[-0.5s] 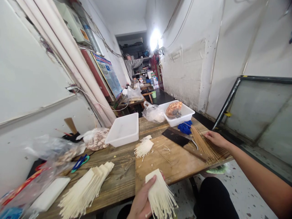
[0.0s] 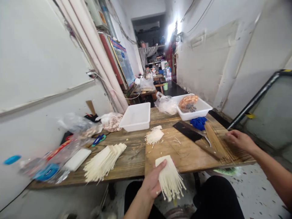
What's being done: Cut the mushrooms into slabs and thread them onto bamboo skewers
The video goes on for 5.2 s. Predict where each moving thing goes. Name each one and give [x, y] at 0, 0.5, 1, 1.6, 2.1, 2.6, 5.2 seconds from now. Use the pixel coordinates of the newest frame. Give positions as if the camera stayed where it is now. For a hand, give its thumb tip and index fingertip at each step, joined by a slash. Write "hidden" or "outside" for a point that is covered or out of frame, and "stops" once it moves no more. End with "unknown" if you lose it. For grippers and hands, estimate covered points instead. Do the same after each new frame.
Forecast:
enoki mushroom slab: [169, 177] [164, 174] [162, 176] [163, 182] [165, 182] [165, 183] [149, 175]
left hand: [169, 160]/[171, 161] [163, 161]/[165, 160] [162, 162]/[164, 160] [160, 166]/[163, 165] [162, 168]/[163, 165] [162, 168]/[163, 166] [152, 175]/[154, 169]

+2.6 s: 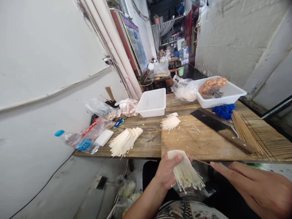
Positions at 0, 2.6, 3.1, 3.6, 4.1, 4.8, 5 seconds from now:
enoki mushroom slab: [185, 170] [168, 160] [176, 165] [185, 165] [187, 166] [188, 168] [190, 168]
left hand: [183, 156]/[182, 153] [172, 160]/[174, 155] [186, 163]/[185, 158] [195, 165]/[194, 159] [199, 167]/[198, 162] [198, 167]/[198, 161] [197, 168]/[196, 155]

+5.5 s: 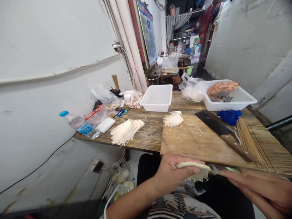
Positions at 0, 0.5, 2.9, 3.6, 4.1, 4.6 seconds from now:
enoki mushroom slab: [195, 170] [195, 172] hidden hidden hidden [208, 174]
single bamboo skewer: [218, 173] [217, 174] [261, 199] [255, 202] [248, 204] [239, 186]
right hand: [238, 189]/[221, 174] [234, 187]/[217, 173] [238, 191]/[222, 185] [231, 194]/[217, 185] [224, 192]/[213, 185] [239, 190]/[226, 186]

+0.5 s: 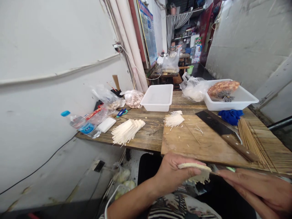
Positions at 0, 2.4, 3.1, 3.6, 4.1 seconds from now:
enoki mushroom slab: [196, 172] hidden hidden hidden [209, 173]
single bamboo skewer: [218, 174] [263, 199] [257, 202] [249, 204] [240, 186]
right hand: [235, 187]/[218, 173] [239, 191]/[223, 185] [232, 193]/[218, 184] [225, 192]/[214, 185] [240, 190]/[227, 185]

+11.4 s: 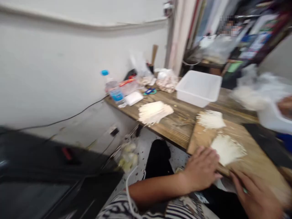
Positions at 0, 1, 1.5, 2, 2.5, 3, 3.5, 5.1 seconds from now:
enoki mushroom slab: [227, 150] [231, 152] [235, 154] [232, 152] [235, 155] [233, 154] [237, 156] [224, 122]
single bamboo skewer: [232, 173] [242, 180] [238, 178] [241, 181] [238, 182] [238, 181] [239, 180] [245, 136]
left hand: [225, 177]/[221, 157] [221, 173]/[227, 159] [220, 171]/[228, 155] [220, 174]/[225, 156] [221, 179]/[230, 162] [217, 174]/[230, 162] [223, 179]/[231, 154] [195, 110]/[207, 115]
right hand: [227, 174]/[225, 167] [262, 201]/[243, 180] [252, 192]/[240, 177] [254, 196]/[242, 183] [255, 204]/[238, 182] [257, 204]/[239, 181] [259, 203]/[239, 178] [251, 136]/[239, 137]

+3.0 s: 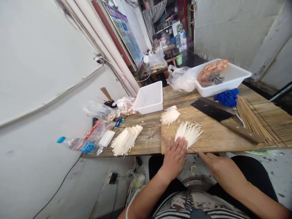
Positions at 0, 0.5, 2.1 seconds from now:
enoki mushroom slab: [188, 134] [188, 134] [168, 117]
single bamboo skewer: [198, 153] [199, 152] [183, 118]
left hand: [187, 157]/[188, 142] [190, 160]/[184, 136] [147, 121]/[156, 118]
right hand: [214, 162]/[199, 152] [216, 160]/[198, 151] [183, 117]/[184, 120]

